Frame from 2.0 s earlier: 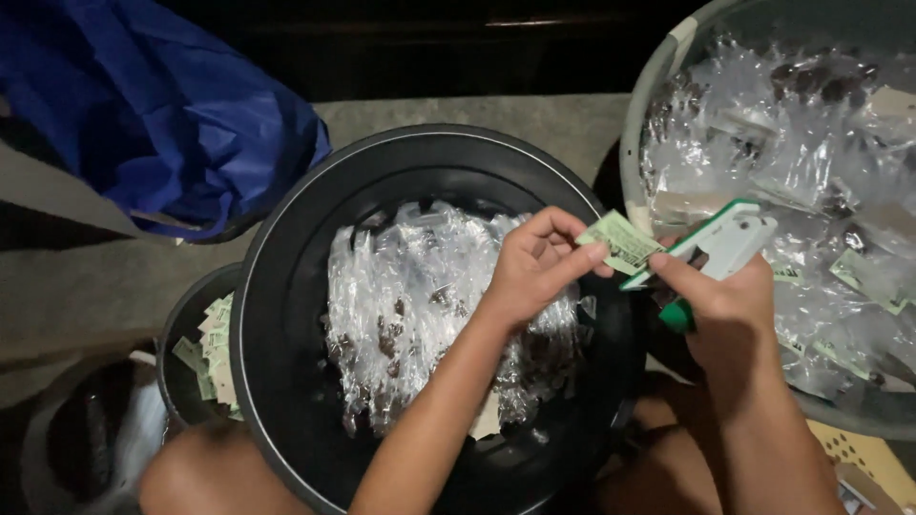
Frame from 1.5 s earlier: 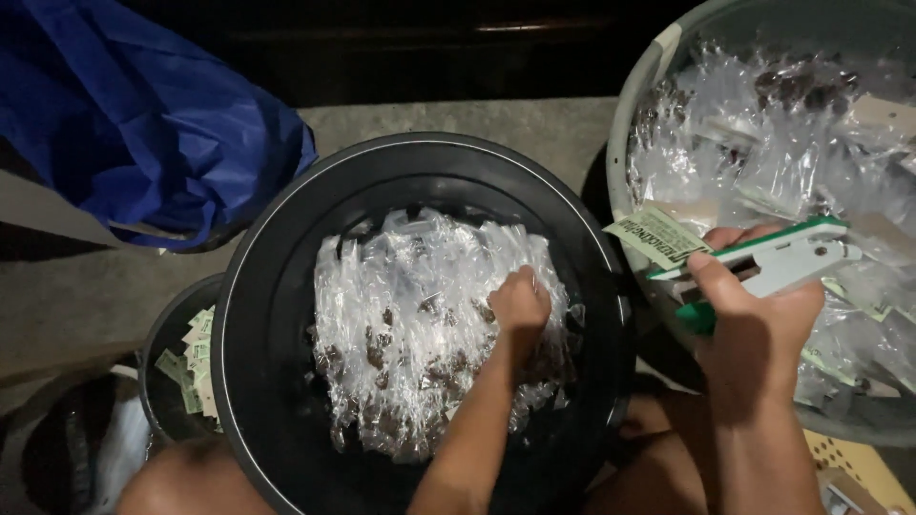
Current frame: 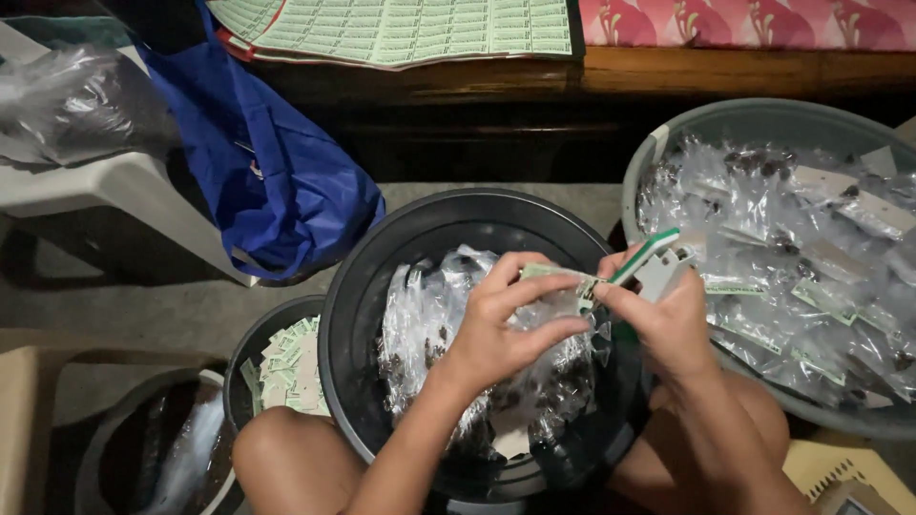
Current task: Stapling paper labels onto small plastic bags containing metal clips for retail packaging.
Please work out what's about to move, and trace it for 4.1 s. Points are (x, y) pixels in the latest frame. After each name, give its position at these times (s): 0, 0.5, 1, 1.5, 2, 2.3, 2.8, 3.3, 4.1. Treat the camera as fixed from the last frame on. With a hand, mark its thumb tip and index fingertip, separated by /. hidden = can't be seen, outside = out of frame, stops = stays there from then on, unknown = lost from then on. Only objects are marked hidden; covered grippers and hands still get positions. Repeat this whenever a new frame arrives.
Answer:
green and white stapler: (647, 269) (595, 257) (596, 297) (648, 240) (668, 248) (654, 254) (599, 280) (624, 274) (575, 279)
green printed paper label: (558, 282) (557, 304) (563, 333) (589, 253) (596, 259) (592, 260) (539, 278) (540, 287) (539, 328)
small clear bag of dark pieces: (561, 343) (561, 354) (559, 372) (555, 285) (558, 278) (572, 287) (538, 321) (542, 341) (546, 388)
small clear bag of dark pieces: hidden hidden hidden hidden (486, 272) (494, 261) (504, 270) (517, 327) (539, 388)
left hand: (586, 321)/(578, 282) (560, 317)/(552, 306) (566, 331)/(561, 328) (539, 239)/(542, 230) (492, 248)/(489, 253) (511, 228)/(500, 229) (517, 237)/(511, 223) (547, 291)/(543, 260) (546, 342)/(535, 330)
right hand: (594, 287)/(616, 274) (578, 241)/(584, 261) (582, 286)/(590, 308) (605, 251)/(618, 247) (624, 259)/(645, 243) (617, 265)/(626, 257) (560, 288)/(584, 276) (567, 294)/(590, 275) (558, 272)/(562, 291)

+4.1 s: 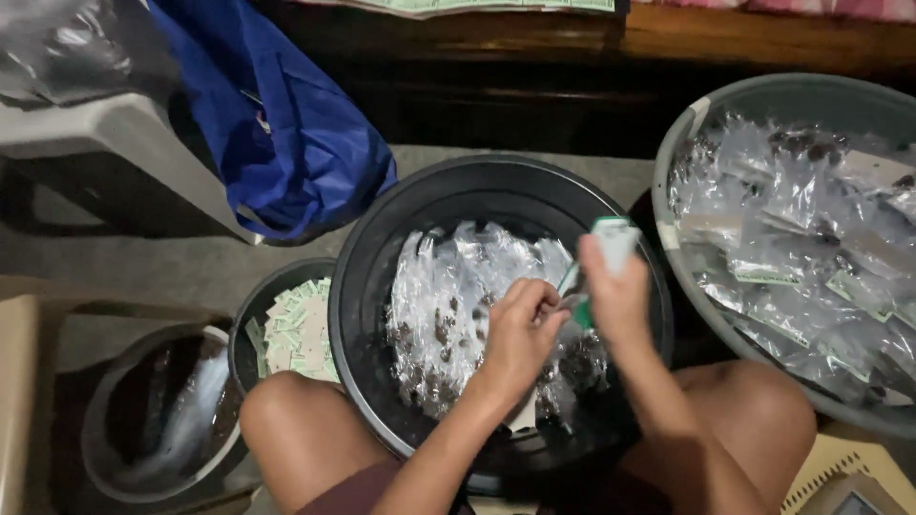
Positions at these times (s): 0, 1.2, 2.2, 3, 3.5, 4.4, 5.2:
green and white stapler: (604, 255) (666, 259) (539, 258) (619, 256) (637, 250) (583, 227) (577, 255)
green printed paper label: (563, 303) (606, 262) (495, 269) (546, 273) (522, 272) (536, 292) (534, 316)
small clear bag of dark pieces: (565, 365) (568, 286) (499, 316) (539, 342) (540, 356) (553, 358) (556, 376)
small clear bag of dark pieces: (558, 365) (564, 291) (495, 316) (532, 342) (532, 356) (549, 358) (550, 376)
small clear bag of dark pieces: hidden (439, 308) (458, 309) (523, 338) (518, 356) (539, 362) (542, 380)
left hand: (569, 319)/(560, 305) (460, 266)/(435, 275) (473, 245)/(464, 242) (548, 280)/(566, 266) (527, 282)/(520, 254) (554, 303)/(543, 291) (553, 326)/(544, 305)
right hand: (587, 246)/(588, 267) (621, 270)/(633, 257) (508, 275)/(527, 256) (562, 276)/(588, 252) (582, 238)/(605, 237) (554, 212)/(566, 239) (556, 239)/(562, 262)

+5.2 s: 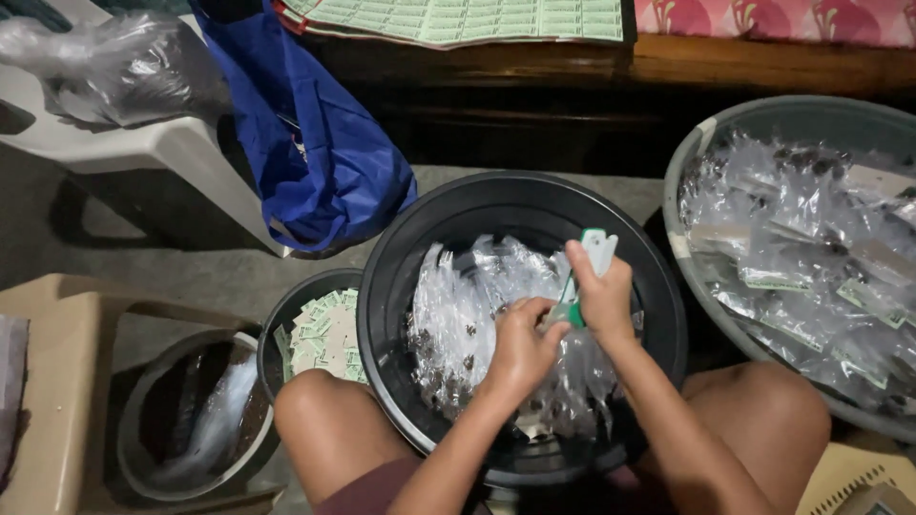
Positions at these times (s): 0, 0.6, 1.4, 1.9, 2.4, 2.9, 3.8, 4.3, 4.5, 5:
green and white stapler: (591, 262) (601, 335) (531, 355) (538, 364) (520, 365) (510, 369) (501, 379) (496, 381) (482, 371) (549, 399)
strip of metal staples: hidden hidden outside outside outside outside outside outside outside (854, 422)
left hand: (569, 327)/(560, 307) (577, 360)/(578, 323) (517, 325)/(532, 340) (532, 350)/(537, 357) (514, 348)/(521, 358) (508, 354)/(513, 357) (498, 358)/(505, 364) (495, 355)/(504, 358) (472, 336)/(493, 355) (572, 388)/(562, 364)
right hand: (572, 246)/(577, 269) (599, 311)/(594, 313) (876, 495)/(809, 473) outside outside outside outside outside outside (850, 443)/(867, 406)

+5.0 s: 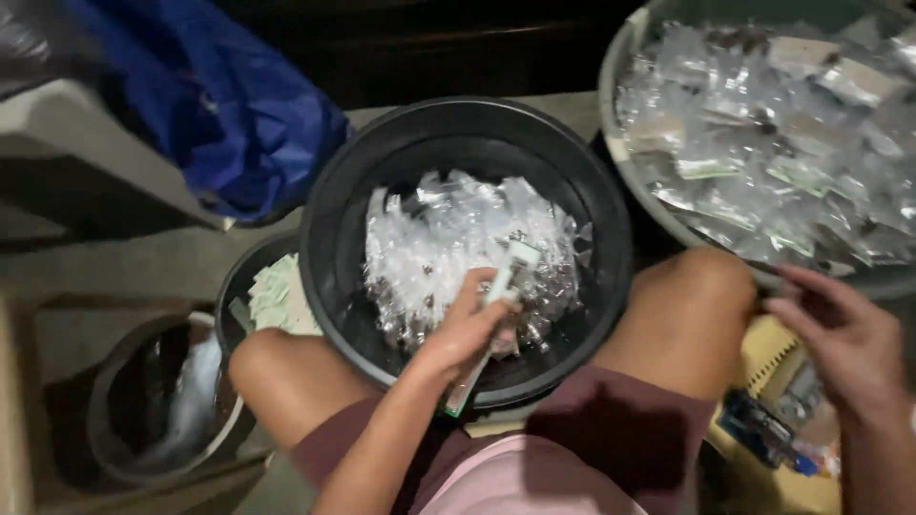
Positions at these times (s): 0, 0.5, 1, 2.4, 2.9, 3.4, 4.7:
green and white stapler: (494, 315) (499, 366) (512, 357) (544, 229) (578, 129) (589, 150) (563, 201)
green printed paper label: hidden hidden hidden hidden hidden (472, 211) (495, 198)
strip of metal staples: (766, 280) (510, 320) hidden hidden hidden hidden hidden
left hand: (513, 300)/(503, 280) (523, 351)/(534, 308) (522, 358)/(535, 314) (530, 239)/(527, 186) (441, 200)/(410, 199) (459, 211)/(452, 210) (477, 207)/(452, 204)
right hand: (772, 306)/(787, 269) (545, 325)/(538, 340) (557, 325)/(545, 309) (557, 269)/(523, 272) (586, 117)/(564, 115) (584, 124)/(581, 114) (520, 219)/(534, 199)

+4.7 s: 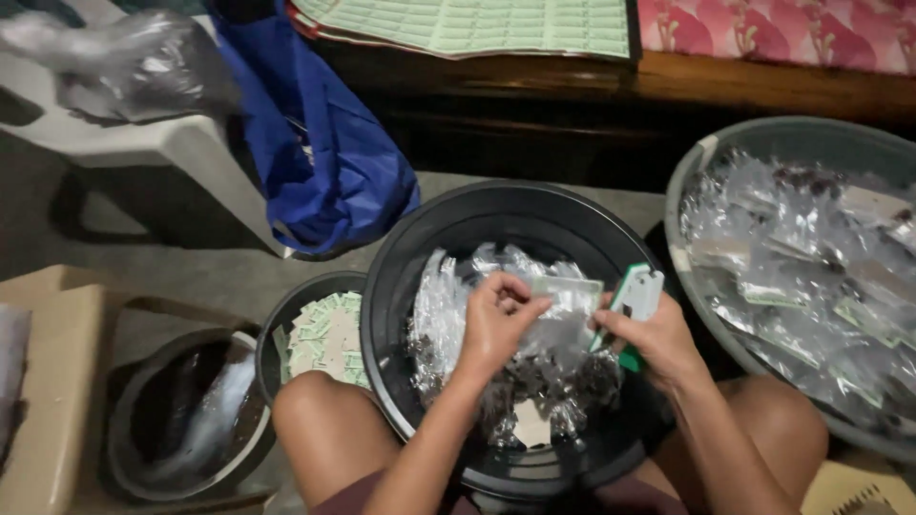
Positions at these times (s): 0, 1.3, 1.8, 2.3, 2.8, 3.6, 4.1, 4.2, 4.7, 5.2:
green and white stapler: (633, 308) (606, 305) (624, 314) (681, 294) hidden hidden (550, 323) (563, 318) (685, 273) (681, 270)
green printed paper label: (567, 293) (556, 295) (566, 328) (652, 297) hidden hidden hidden hidden hidden hidden
small clear bag of dark pieces: (555, 343) (551, 344) (564, 383) (623, 355) hidden hidden hidden hidden hidden hidden
small clear bag of dark pieces: (551, 343) (547, 344) (560, 383) (619, 356) hidden hidden hidden hidden hidden hidden
small clear bag of dark pieces: (542, 343) (539, 344) (553, 381) (616, 356) hidden hidden hidden hidden hidden hidden
green printed paper label: (531, 422) (531, 422) (531, 422) (531, 422) (531, 422) (529, 414) (535, 325) (544, 310) (615, 263) (612, 261)
left hand: (551, 300)/(527, 291) (531, 314)/(531, 300) (556, 345)/(566, 290) (611, 392)/(605, 373) (498, 400)/(503, 385) (529, 410)/(530, 397) (533, 330)/(529, 314) (544, 321)/(542, 305) (477, 245)/(475, 257) (493, 259)/(485, 260)
right hand: (588, 317)/(602, 300) (582, 313)/(600, 302) (587, 337)/(604, 318) (669, 308)/(679, 294) unknown

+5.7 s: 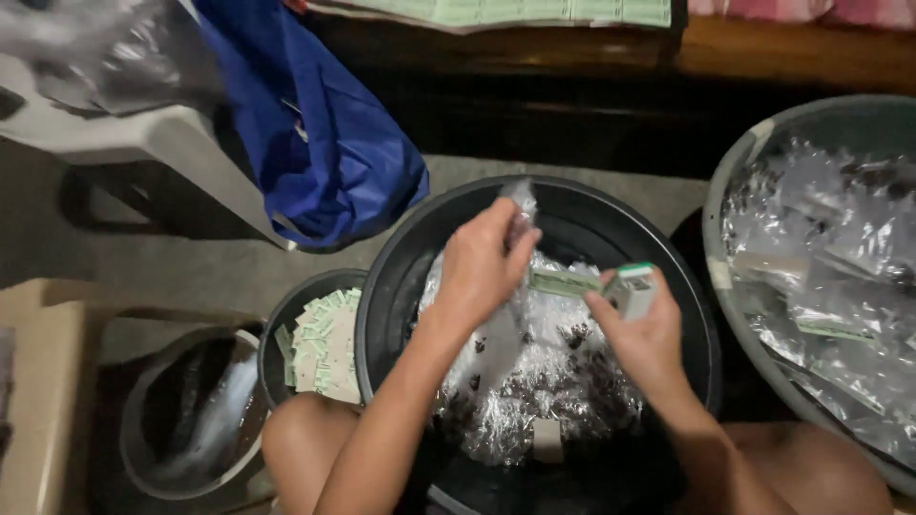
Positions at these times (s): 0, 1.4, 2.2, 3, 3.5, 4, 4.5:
green and white stapler: (630, 290) (698, 300) (688, 338) (624, 327) (624, 322) (653, 336) (699, 308)
green printed paper label: (567, 283) (613, 294) (593, 307) (560, 307) (575, 312) (551, 337) (557, 332)
small clear bag of dark pieces: (510, 279) (567, 322) (552, 386) (516, 334) (540, 362) (550, 391) (553, 395)
left hand: (534, 243)/(520, 234) (555, 329)/(521, 269) (596, 324)/(573, 302) (530, 295)/(538, 280) (563, 329)/(574, 312) (556, 350)/(557, 323) (571, 352)/(567, 323)
right hand: (584, 301)/(608, 283) (631, 327)/(672, 316) (619, 322)/(666, 307) (603, 319)/(615, 309) (600, 315)/(615, 301) (594, 341)/(618, 325) (679, 289)/(687, 267)

